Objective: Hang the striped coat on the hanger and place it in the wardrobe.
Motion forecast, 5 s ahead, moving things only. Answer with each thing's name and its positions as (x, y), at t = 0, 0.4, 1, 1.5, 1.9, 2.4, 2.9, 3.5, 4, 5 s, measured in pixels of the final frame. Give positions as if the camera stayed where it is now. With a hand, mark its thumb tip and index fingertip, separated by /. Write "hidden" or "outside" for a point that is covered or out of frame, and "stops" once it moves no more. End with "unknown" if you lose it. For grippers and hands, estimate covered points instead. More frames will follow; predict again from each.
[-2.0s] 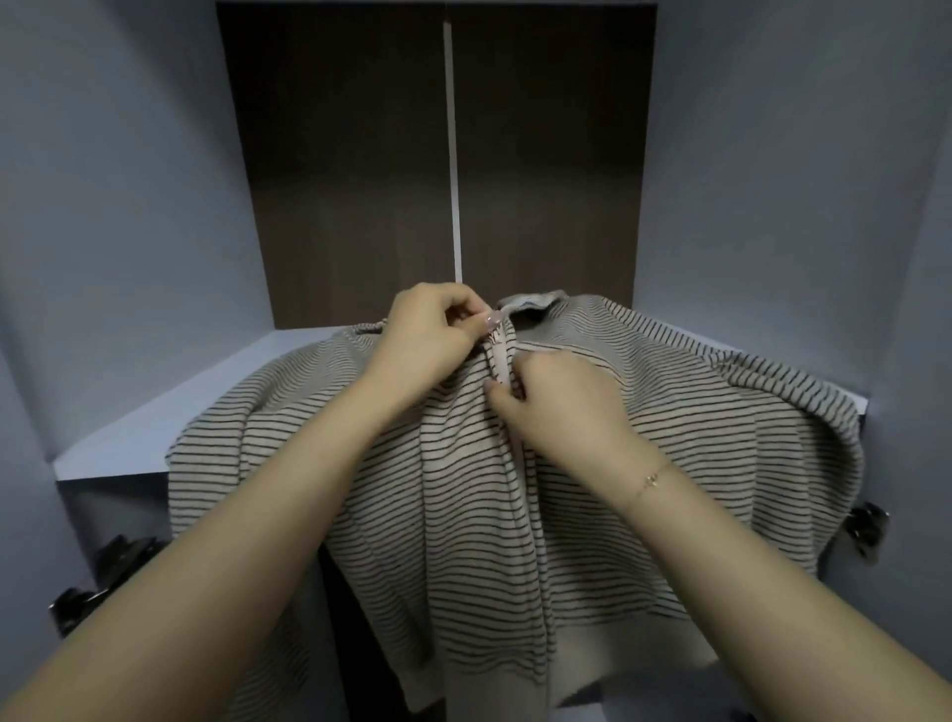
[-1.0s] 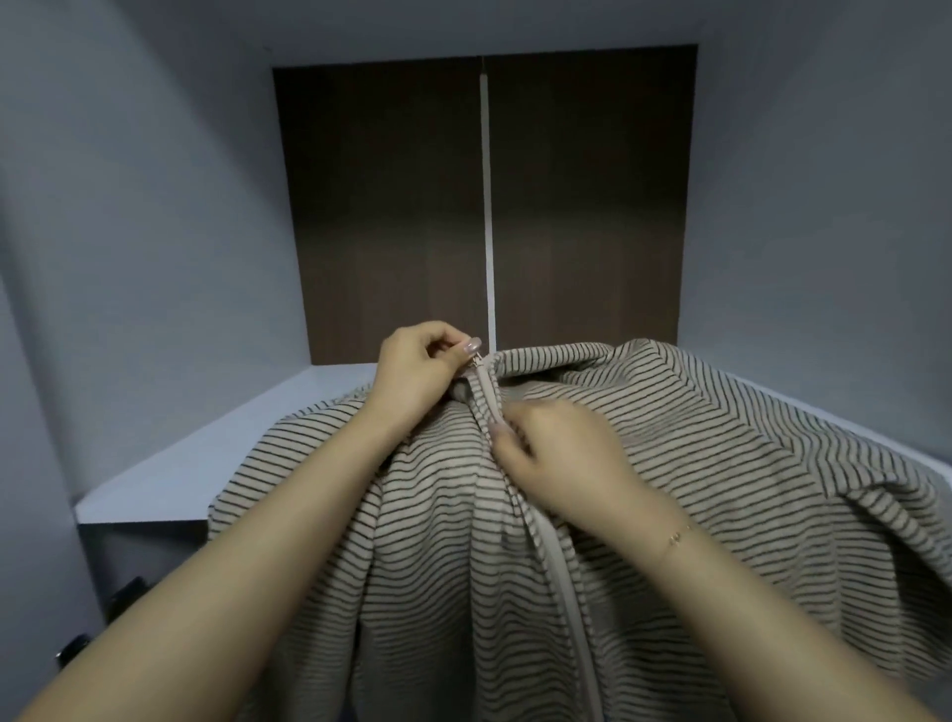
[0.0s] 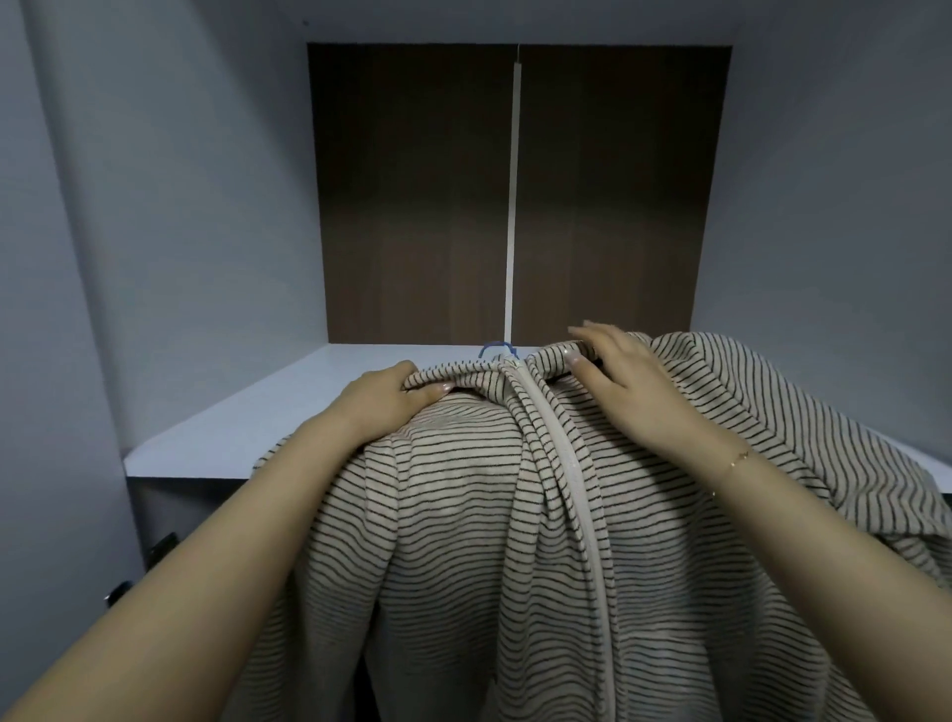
striped zip-up coat: (573, 529) (570, 542) outside outside outside outside outside outside outside outside
blue hanger: (498, 350) (577, 288) (643, 684) outside outside outside outside outside outside outside
left hand: (447, 383)/(419, 394) (463, 360)/(450, 369) (476, 700)/(423, 690) outside outside outside outside (505, 657)/(508, 677) outside outside
right hand: (569, 354)/(568, 331) (561, 309)/(566, 286) (667, 562)/(651, 627) outside outside outside outside outside outside outside

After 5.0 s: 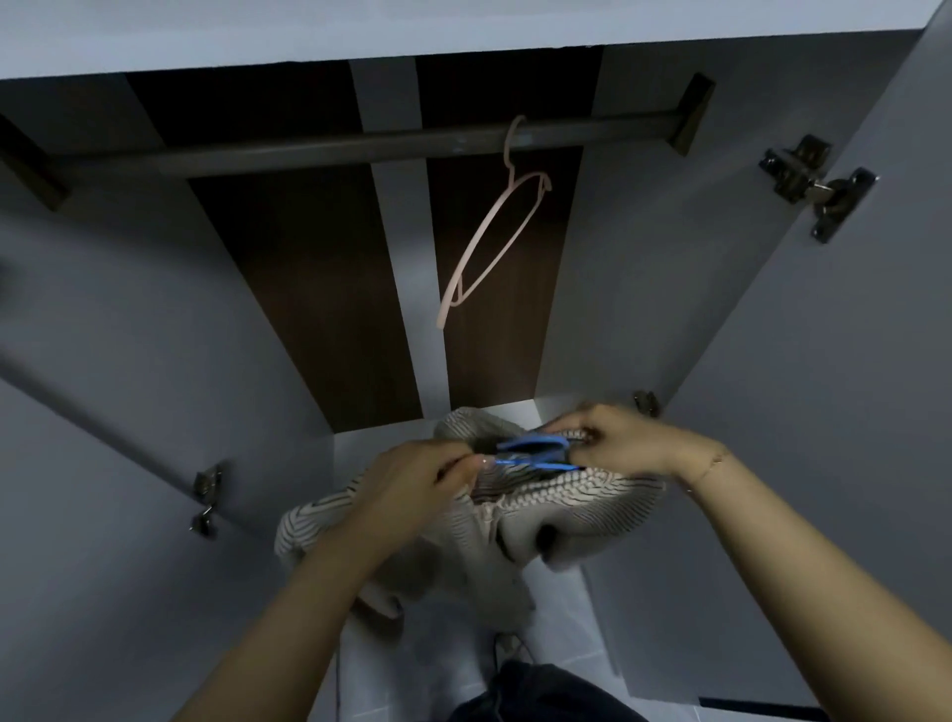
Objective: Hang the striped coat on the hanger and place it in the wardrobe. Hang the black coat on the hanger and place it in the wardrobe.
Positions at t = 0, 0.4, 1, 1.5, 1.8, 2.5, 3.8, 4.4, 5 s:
striped zip-up coat: (483, 529) (488, 536) (639, 536) (688, 552) (684, 455) (606, 300) (698, 501) hidden hidden
blue hanger: (543, 459) (546, 410) (705, 425) (751, 426) (689, 298) (641, 180) hidden hidden hidden
left hand: (482, 457)/(474, 485) (495, 410)/(487, 433) (483, 397)/(480, 402) (576, 355)/(576, 337) (585, 311)/(589, 299) (523, 277)/(517, 259) outside unknown
right hand: (565, 454)/(539, 434) (518, 454)/(523, 427) (682, 462)/(674, 449) (720, 445)/(726, 462) (668, 325)/(680, 343) (639, 220)/(650, 215) outside unknown

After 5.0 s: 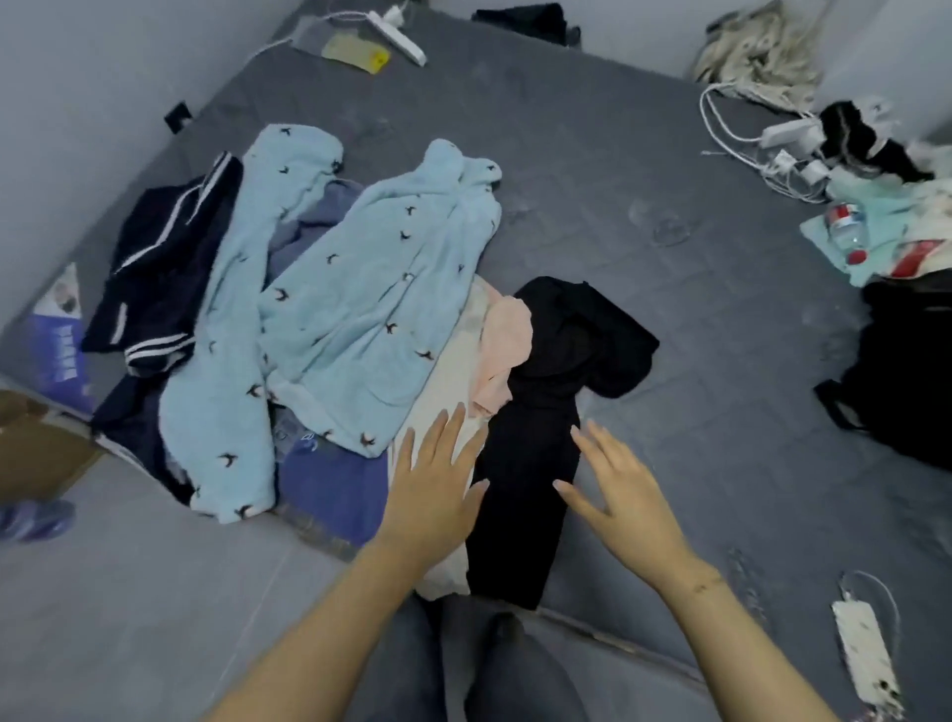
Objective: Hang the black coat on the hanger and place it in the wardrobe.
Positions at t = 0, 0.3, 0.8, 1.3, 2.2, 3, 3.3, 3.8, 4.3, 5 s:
black coat: (543, 409) (543, 409) (544, 405) (552, 450) (657, 531) (616, 554) (638, 538) (553, 561) outside hidden
left hand: (484, 473)/(481, 416) (518, 403)/(521, 367) (503, 398)/(501, 370) (526, 377)/(522, 362) (650, 514)/(648, 495) (634, 507)/(636, 513) (612, 460)/(614, 476) (387, 464)/(426, 452) unknown
right hand: (556, 480)/(572, 422) (556, 404)/(573, 381) (584, 350)/(584, 354) (639, 438)/(617, 431) (833, 502)/(795, 519) (739, 568)/(728, 578) (769, 532)/(742, 530) (766, 481)/(720, 467) unknown

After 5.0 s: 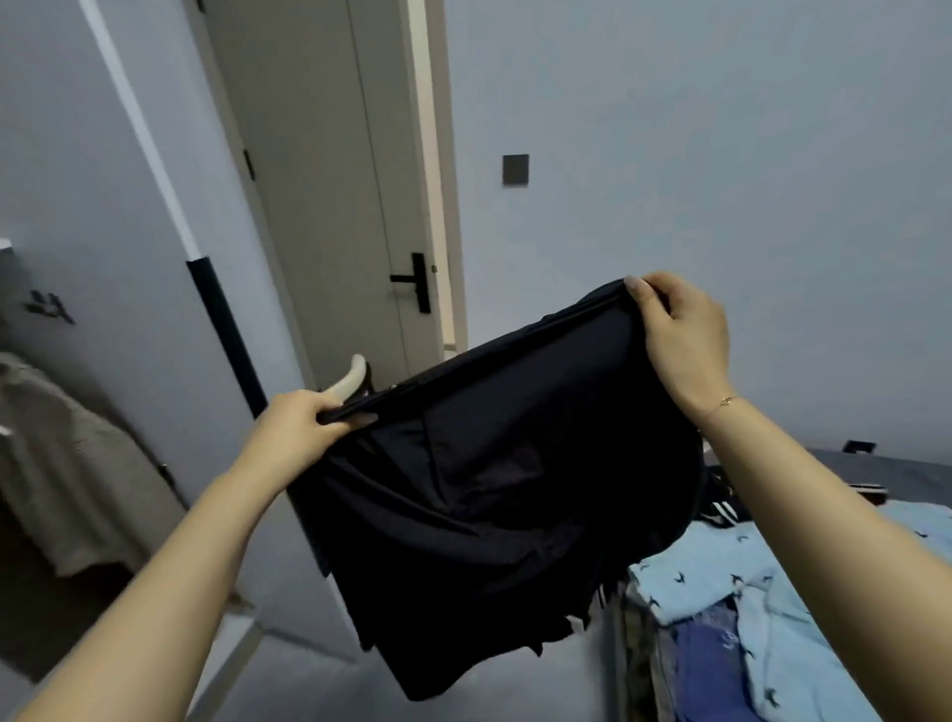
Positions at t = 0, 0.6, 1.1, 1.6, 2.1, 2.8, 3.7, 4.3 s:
black coat: (506, 484) (184, 542) outside (97, 488) (144, 471) (31, 504) (6, 507) outside
left hand: (379, 413)/(372, 417) (88, 444)/(104, 431) outside (67, 518)/(71, 499) (46, 473)/(69, 480) outside outside outside
right hand: (634, 277)/(629, 304) (329, 340)/(322, 362) (115, 437)/(139, 478) (52, 338)/(7, 369) (118, 321)/(122, 360) outside/(1, 415) (45, 356)/(67, 375) outside/(4, 411)

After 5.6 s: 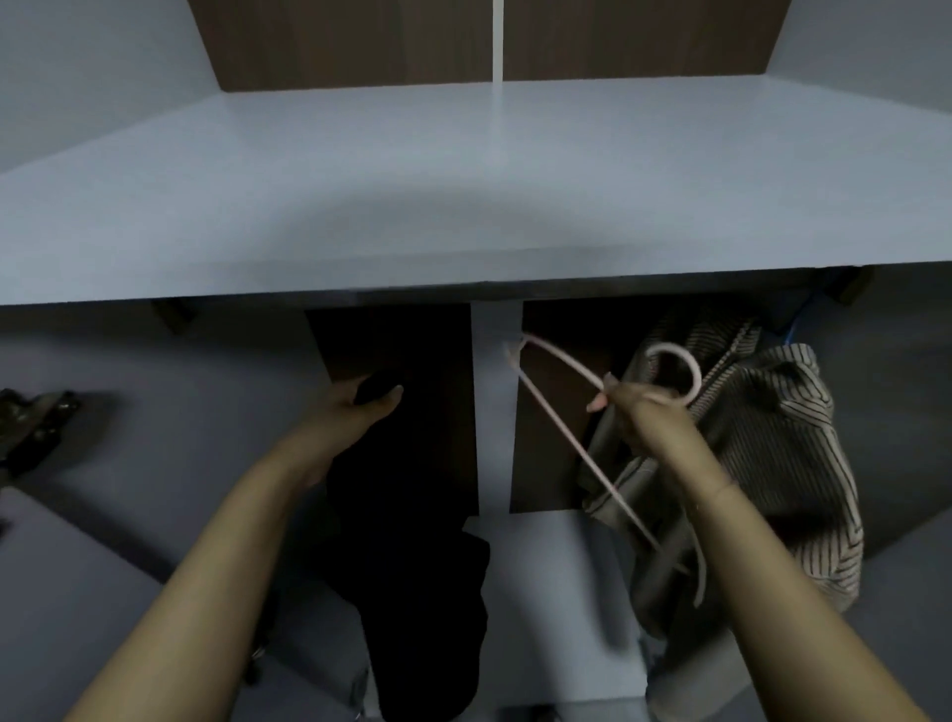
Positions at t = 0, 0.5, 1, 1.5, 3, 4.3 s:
pink hanger: (610, 432) (562, 641) (565, 681) (592, 644) (446, 447) (539, 491)
black coat: (405, 551) (395, 618) outside (531, 710) (461, 634) (468, 622)
left hand: (399, 391)/(403, 388) (431, 444)/(435, 431) (520, 568)/(538, 567) (569, 534)/(580, 532) (395, 439)/(398, 471) (502, 465)/(513, 466)
right hand: (606, 374)/(591, 408) (574, 606)/(567, 666) (555, 613)/(540, 657) (564, 568)/(559, 619) (500, 628)/(485, 624) (507, 630)/(513, 571)

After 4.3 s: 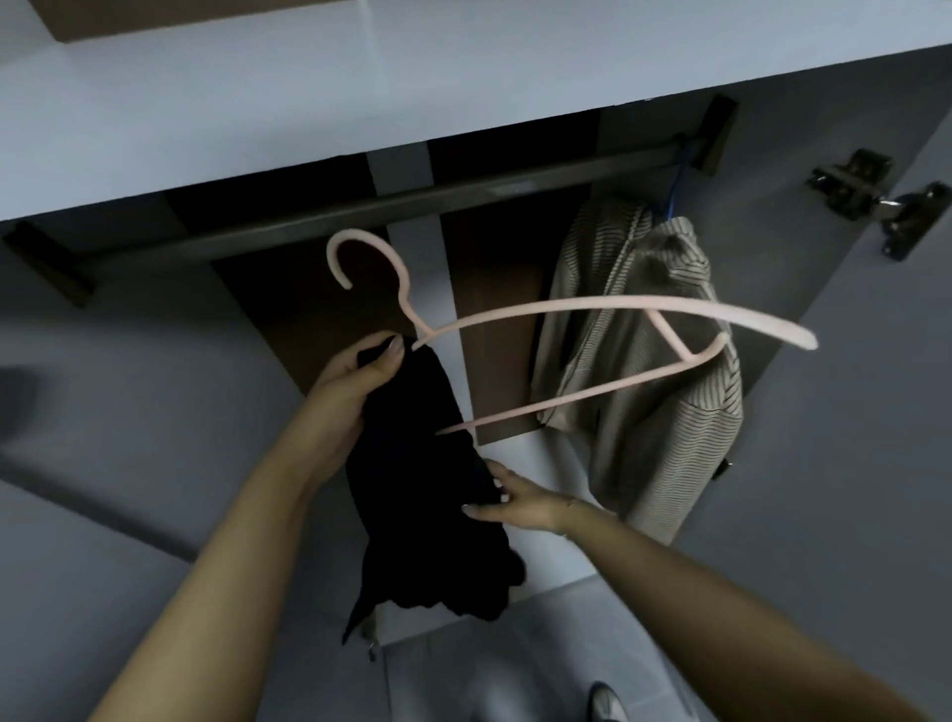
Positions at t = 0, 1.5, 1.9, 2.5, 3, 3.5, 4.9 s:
pink hanger: (454, 365) (463, 405) (466, 240) outside outside (373, 7) hidden
black coat: (424, 499) (509, 499) (486, 414) (441, 102) (410, 124) (409, 178) (427, 247)
left hand: (412, 342)/(425, 344) (412, 387)/(425, 394) (410, 248)/(420, 278) outside outside outside (337, 506)/(346, 485)
right hand: (468, 510)/(468, 467) (644, 337)/(654, 367) (596, 268)/(574, 224) outside outside outside (496, 501)/(486, 477)

